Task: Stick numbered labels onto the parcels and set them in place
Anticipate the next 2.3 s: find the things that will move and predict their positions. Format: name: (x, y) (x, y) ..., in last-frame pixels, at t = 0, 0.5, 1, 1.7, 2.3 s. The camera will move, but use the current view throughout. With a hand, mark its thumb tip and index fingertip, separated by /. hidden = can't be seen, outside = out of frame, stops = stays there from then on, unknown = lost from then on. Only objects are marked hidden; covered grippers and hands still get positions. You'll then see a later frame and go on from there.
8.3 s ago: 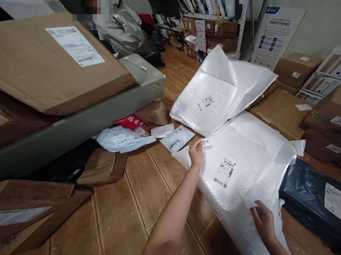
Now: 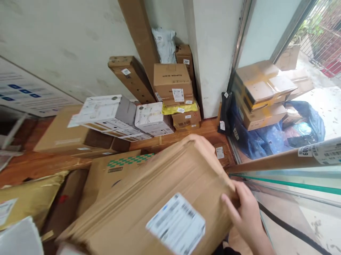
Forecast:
worn brown cardboard box: (160, 205) (224, 139) (229, 150) (228, 148) (229, 147)
right hand: (224, 196)/(226, 186) (240, 136)/(247, 138) (242, 150)/(248, 155) (220, 163)/(227, 156) (213, 222)/(213, 212)

